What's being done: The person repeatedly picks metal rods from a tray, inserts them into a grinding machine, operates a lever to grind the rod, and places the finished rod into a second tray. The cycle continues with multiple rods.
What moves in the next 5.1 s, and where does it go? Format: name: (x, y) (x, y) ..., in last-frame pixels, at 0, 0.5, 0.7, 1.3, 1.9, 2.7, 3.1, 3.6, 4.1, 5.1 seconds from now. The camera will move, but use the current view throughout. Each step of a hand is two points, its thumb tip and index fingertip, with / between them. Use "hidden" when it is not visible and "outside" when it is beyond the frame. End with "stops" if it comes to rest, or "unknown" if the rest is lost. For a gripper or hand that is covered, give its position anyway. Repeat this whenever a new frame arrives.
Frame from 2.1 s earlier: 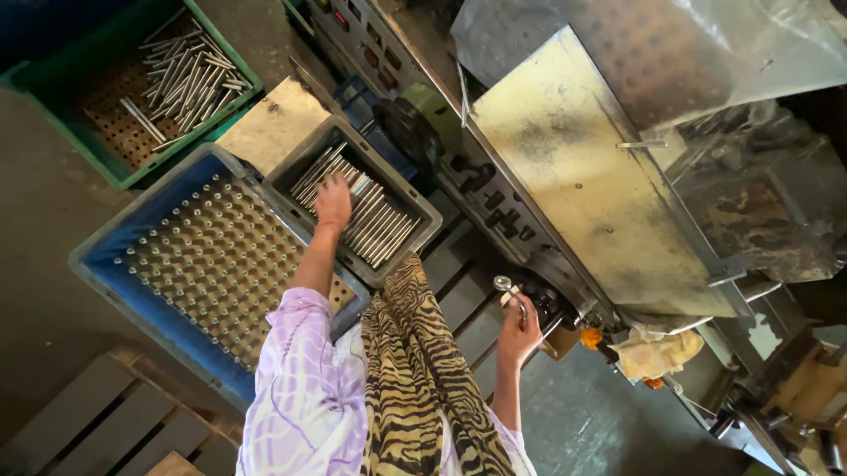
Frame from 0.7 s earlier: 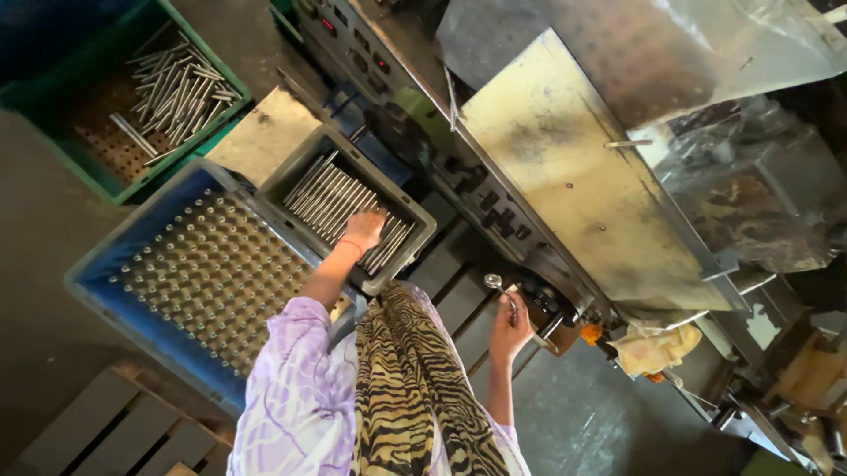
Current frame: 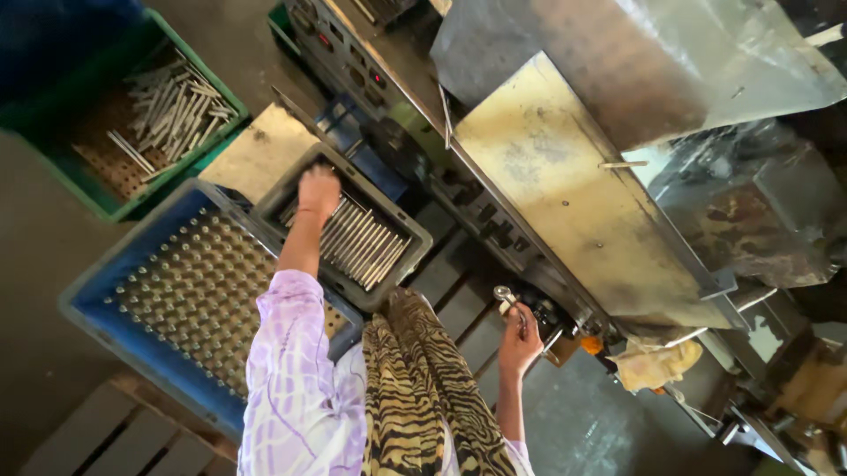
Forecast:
ring-headed steel clamp (lathe dog): (508, 299) (503, 296) (498, 291) (499, 302) (499, 315) (505, 305) (502, 301) (498, 298) (492, 299) (496, 311)
left hand: (339, 189)/(339, 181) (340, 180)/(340, 168) (373, 222)/(375, 207) (391, 235)/(389, 232) (406, 248)/(413, 239) (344, 186)/(338, 173) (368, 203)/(356, 184) (386, 218)/(374, 197) (391, 219)/(387, 217) (398, 255)/(406, 233)
right hand: (514, 311)/(519, 304) (509, 308)/(515, 303) (504, 304)/(510, 298) (504, 313)/(510, 308) (505, 326)/(511, 322) (511, 317)/(516, 313) (505, 312)/(511, 308) (502, 308)/(508, 303) (498, 311)/(502, 306) (503, 324)/(507, 319)

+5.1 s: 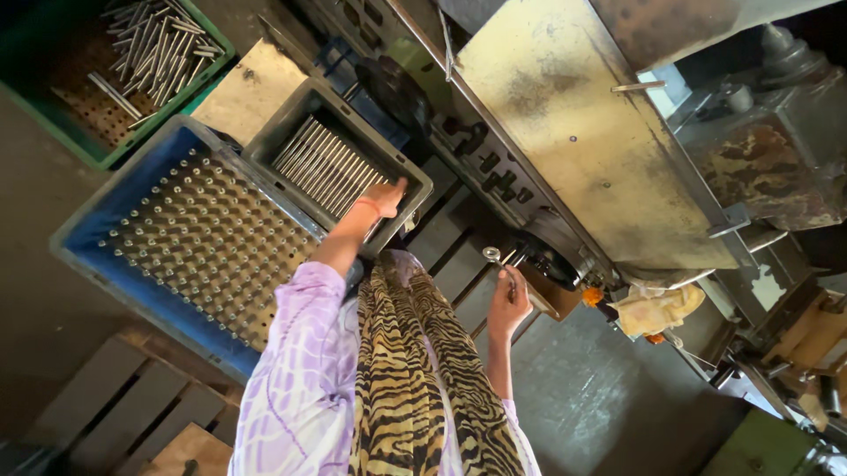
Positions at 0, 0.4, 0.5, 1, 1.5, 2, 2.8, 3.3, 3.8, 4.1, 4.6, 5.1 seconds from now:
ring-headed steel clamp (lathe dog): (498, 260) (500, 255) (501, 255) (498, 258) (497, 252) (499, 260) (488, 245) (465, 255) (449, 220) (475, 221) (473, 226) (505, 234)
steel rod: hidden hidden hidden hidden hidden hidden hidden (294, 255) (411, 221) (451, 237) (456, 234) (462, 265)
steel rod: (394, 196) (366, 190) (368, 203) (386, 194) (385, 204) (389, 198) hidden hidden hidden hidden hidden hidden
left hand: (398, 205)/(406, 183) (378, 187)/(377, 188) (373, 206)/(376, 203) (405, 194)/(412, 184) (386, 207)/(385, 204) (409, 181)/(408, 180) (323, 229)/(319, 232) (309, 252)/(307, 258) (408, 224)/(407, 201) (469, 229)/(472, 210) (469, 242)/(477, 221) (512, 242)/(507, 241)
right hand: (504, 273)/(509, 268) (506, 269)/(510, 263) (506, 268)/(510, 262) (503, 271)/(508, 266) (502, 264)/(507, 259) (504, 272)/(510, 268) (494, 255)/(499, 249) (472, 265)/(478, 257) (472, 240)/(470, 229) (490, 245)/(494, 234) (522, 254)/(503, 262) (526, 255)/(531, 253)

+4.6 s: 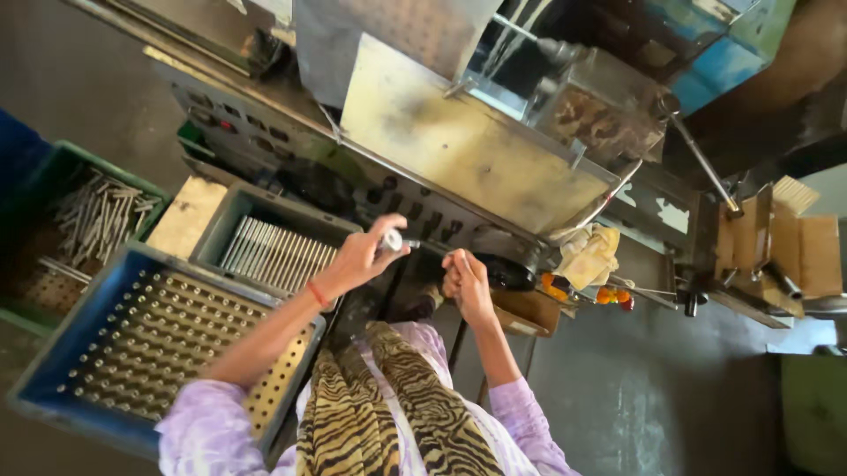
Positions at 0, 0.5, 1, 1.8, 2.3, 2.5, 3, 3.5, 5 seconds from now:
ring-headed steel clamp (lathe dog): (402, 242) (430, 234) (444, 235) (466, 254) (465, 241) (463, 227) (485, 213) (537, 161) (482, 12)
ring-headed steel clamp (lathe dog): hidden hidden hidden hidden hidden hidden hidden (508, 2) (467, 32)
steel rod: (388, 249) (402, 270) (423, 242) (446, 259) (445, 248) (443, 236) (461, 229) (516, 175) (492, 36)
steel rod: (513, 26) (513, 26) (513, 26) (513, 26) (513, 26) (513, 26) (513, 26) (513, 26) (498, 44)
steel tailstock lever: (703, 160) (703, 160) (703, 160) (703, 160) (703, 160) (703, 160) (703, 160) (703, 160) (680, 176)
left hand: (402, 251)/(399, 231) (431, 233)/(429, 236) (446, 239)/(441, 243) (467, 269)/(448, 276) (466, 254)/(456, 269) (459, 240)/(447, 255) (479, 234)/(471, 248) (533, 182)/(523, 194) (492, 31)/(471, 22)
right hand: (455, 252)/(444, 267) (455, 247)/(457, 244) (454, 255)/(468, 247) (471, 290)/(481, 274) (469, 267)/(479, 257) (473, 255)/(475, 259) (507, 259)/(512, 266) (552, 208)/(548, 215) (709, 211)/(700, 232)

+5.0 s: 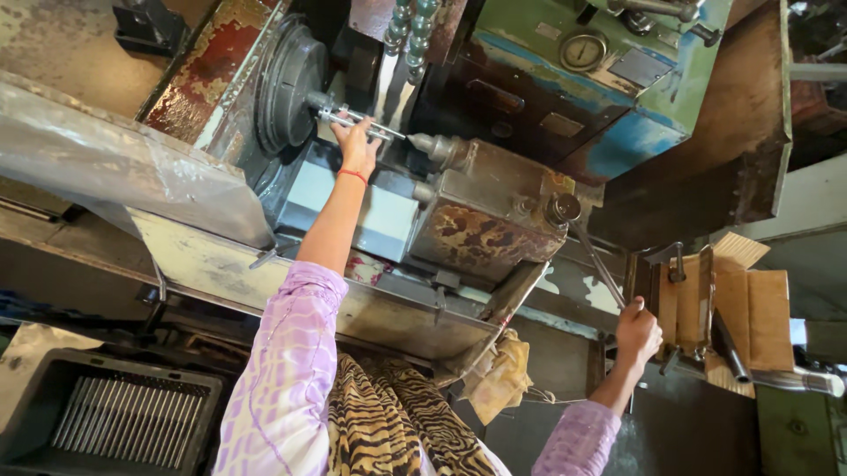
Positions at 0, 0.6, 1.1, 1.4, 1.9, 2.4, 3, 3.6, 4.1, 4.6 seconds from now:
ring-headed steel clamp (lathe dog): (343, 111) (342, 110) (334, 113) (328, 139) (232, 320) (149, 371) (156, 417) (112, 449) (187, 413) (260, 422)
steel rod: (360, 127) (356, 126) (377, 123) (377, 123) (377, 123) (377, 123) hidden hidden hidden hidden
steel rod: (377, 126) (379, 125) (362, 135) (350, 189) (223, 341) (138, 396) (145, 441) outside (186, 457) outside
steel tailstock lever: (600, 266) (604, 271) (613, 277) stops
left hand: (369, 110)/(346, 99) (368, 104)/(344, 96) (354, 87)/(340, 95) (352, 147)/(349, 168) (253, 317)/(256, 324) (175, 365)/(157, 370) (178, 383)/(177, 413) (132, 412)/(147, 428) (210, 421)/(215, 411) (202, 454)/(202, 457)
right hand: (641, 291)/(635, 310) (640, 304)/(639, 313) (602, 362)/(605, 366) (511, 396)/(504, 388) (483, 348)/(499, 341) (493, 339)/(529, 344) (220, 388)/(217, 400) (155, 424)/(159, 412) (234, 402)/(240, 386) (306, 399)/(311, 389)

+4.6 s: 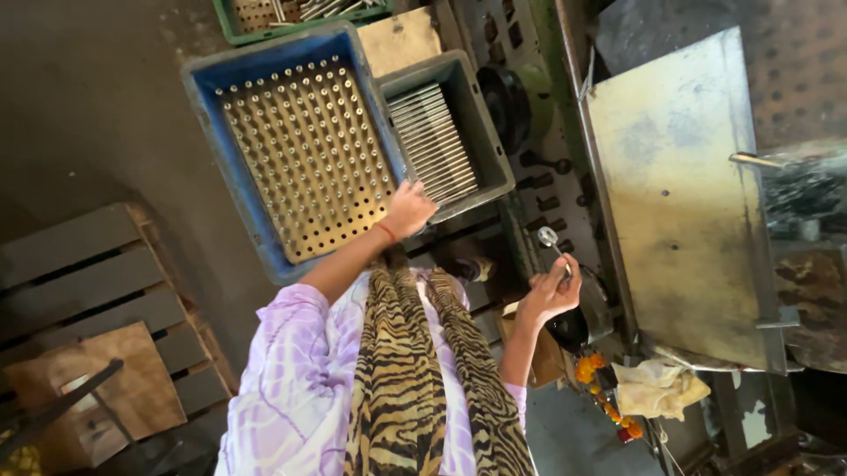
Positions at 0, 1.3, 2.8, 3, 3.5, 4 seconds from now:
ring-headed steel clamp (lathe dog): (551, 242) (542, 290) (503, 223) (516, 214) (534, 234) (541, 230)
steel rod: (426, 206) (463, 187) hidden hidden hidden hidden
steel rod: hidden hidden (406, 206) (495, 218) (518, 233) (499, 243)
left hand: (434, 210)/(430, 211) (472, 193)/(474, 194) (427, 190)/(431, 188) (496, 225)/(509, 200) (538, 249)/(546, 229) (553, 250)/(551, 239)
right hand: (561, 259)/(562, 255) (548, 306)/(552, 304) (519, 242)/(519, 235) (534, 235)/(529, 226) (551, 265)/(544, 255) (550, 267)/(540, 269)

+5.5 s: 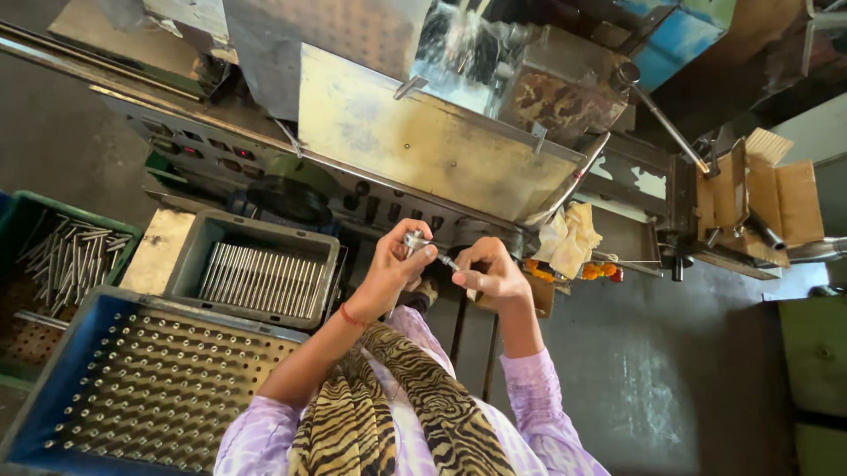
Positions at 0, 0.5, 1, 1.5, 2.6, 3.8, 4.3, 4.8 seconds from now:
ring-headed steel clamp (lathe dog): hidden hidden hidden (422, 13) (428, 31) (455, 24) (334, 169) (301, 226)
ring-headed steel clamp (lathe dog): (422, 245) (443, 212) (463, 48) (441, 33) (438, 29) outside outside hidden
steel rod: hidden hidden hidden (454, 33) (451, 47) (460, 60) (336, 179) (335, 224)
steel rod: (404, 271) (429, 220) (465, 91) (450, 67) (458, 46) (462, 13) (462, 13) hidden
steel tailstock lever: (670, 128) (670, 128) (660, 122) (654, 145) (657, 134) (671, 126) stops
left hand: (433, 250)/(429, 239) (456, 214)/(453, 209) (477, 52)/(465, 53) (453, 21)/(445, 15) (456, 26)/(436, 22) (468, 37)/(462, 56) (349, 165)/(348, 185) (291, 207)/(286, 199)
right hand: (458, 280)/(470, 283) (475, 242)/(481, 254) (660, 135)/(663, 146) (689, 166)/(682, 188) (698, 167)/(688, 189) (564, 280)/(560, 281) (531, 156)/(545, 166) (412, 201)/(408, 198)

